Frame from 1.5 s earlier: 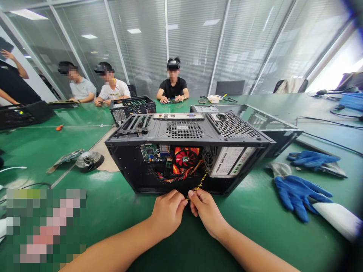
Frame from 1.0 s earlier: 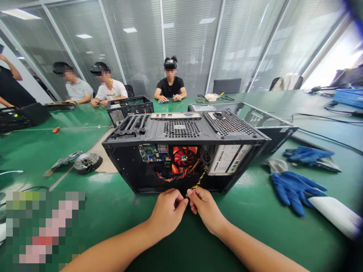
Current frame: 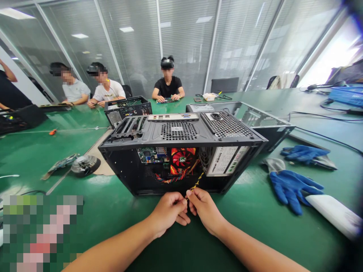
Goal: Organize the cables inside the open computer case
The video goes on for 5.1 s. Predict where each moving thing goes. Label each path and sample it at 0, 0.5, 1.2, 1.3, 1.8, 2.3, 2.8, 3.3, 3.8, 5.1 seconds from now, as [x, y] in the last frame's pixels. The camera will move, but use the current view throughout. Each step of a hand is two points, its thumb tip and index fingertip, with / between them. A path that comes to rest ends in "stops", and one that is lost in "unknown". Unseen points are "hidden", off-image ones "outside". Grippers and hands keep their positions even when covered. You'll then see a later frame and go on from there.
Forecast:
left hand: [191, 201]/[185, 207] [186, 205]/[184, 208] [183, 200]/[187, 209] [184, 200]/[187, 208] [186, 204]/[184, 208] [189, 202]/[187, 211] [189, 203]/[186, 207] [188, 205]/[187, 209] [186, 206]/[186, 211] [184, 204]/[186, 206]

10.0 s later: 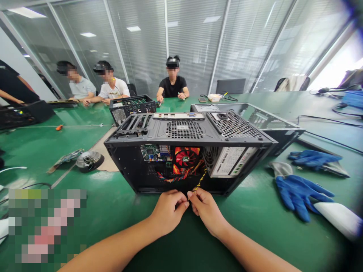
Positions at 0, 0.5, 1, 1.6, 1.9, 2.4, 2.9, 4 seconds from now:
left hand: [186, 203]/[186, 208] [187, 203]/[186, 209] [186, 203]/[186, 209] [186, 201]/[188, 206] [185, 202]/[188, 204] [185, 201]/[187, 207] [185, 201]/[187, 208] [193, 205]/[187, 206]

